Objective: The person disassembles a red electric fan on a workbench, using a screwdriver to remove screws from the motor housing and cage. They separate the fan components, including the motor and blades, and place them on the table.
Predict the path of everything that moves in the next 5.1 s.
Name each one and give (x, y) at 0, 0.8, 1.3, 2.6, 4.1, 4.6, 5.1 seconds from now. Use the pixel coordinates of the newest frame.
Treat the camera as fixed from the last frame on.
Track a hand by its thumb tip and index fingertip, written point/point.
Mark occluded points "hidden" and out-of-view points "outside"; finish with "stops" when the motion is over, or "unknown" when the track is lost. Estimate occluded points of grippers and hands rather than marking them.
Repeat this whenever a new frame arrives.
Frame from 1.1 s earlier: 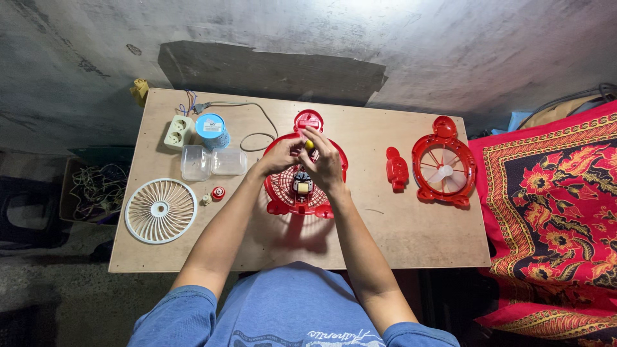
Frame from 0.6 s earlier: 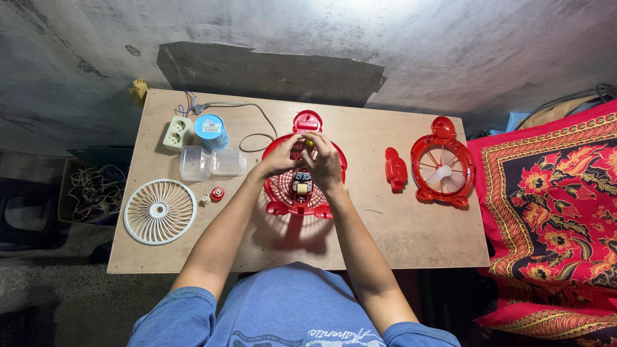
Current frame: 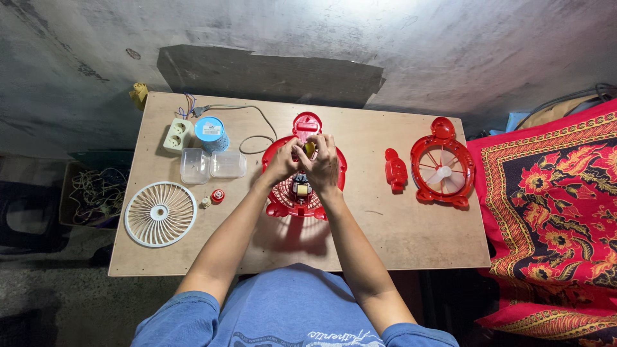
yellow and black screwdriver: (308, 149) (309, 149) (309, 148) (307, 149) (330, 151) (371, 160) (377, 170)
left hand: (305, 157)/(302, 148) (306, 156)/(303, 142) (305, 164)/(309, 151) (307, 167)/(305, 142) (315, 144)/(319, 144) (362, 160)/(364, 159) (368, 178)/(369, 158)
right hand: (297, 147)/(308, 138) (299, 145)/(309, 138) (302, 150)/(306, 131) (301, 151)/(302, 131) (345, 149)/(354, 137) (374, 174)/(377, 165) (372, 183)/(379, 177)

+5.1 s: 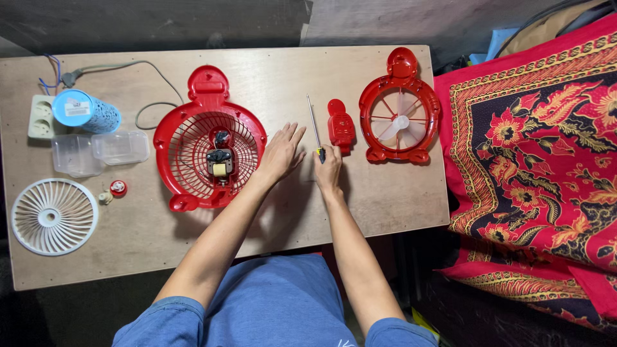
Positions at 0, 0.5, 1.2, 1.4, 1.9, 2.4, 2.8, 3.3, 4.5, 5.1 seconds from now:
yellow and black screwdriver: (317, 138) (309, 143) (327, 148) stops
metal motor rotor with bracket: (219, 155) (219, 155) (222, 164) (222, 166) (223, 161) (221, 163) (217, 157) (263, 152) (371, 164) (383, 173)
left hand: (304, 152)/(303, 127) (303, 156)/(306, 129) (233, 153)/(226, 127) (214, 172)/(217, 152) (221, 169)/(217, 157) (219, 166)/(216, 160) (218, 159)/(215, 150) (261, 155)/(262, 141) (366, 166)/(365, 159) (368, 166)/(372, 145)
right hand: (315, 152)/(322, 144) (308, 157)/(315, 147) (251, 156)/(250, 140) (233, 167)/(227, 148) (233, 162)/(228, 154) (223, 171)/(219, 158) (223, 167)/(215, 149) (265, 159)/(265, 142) (375, 166)/(379, 162) (391, 160)/(398, 149)

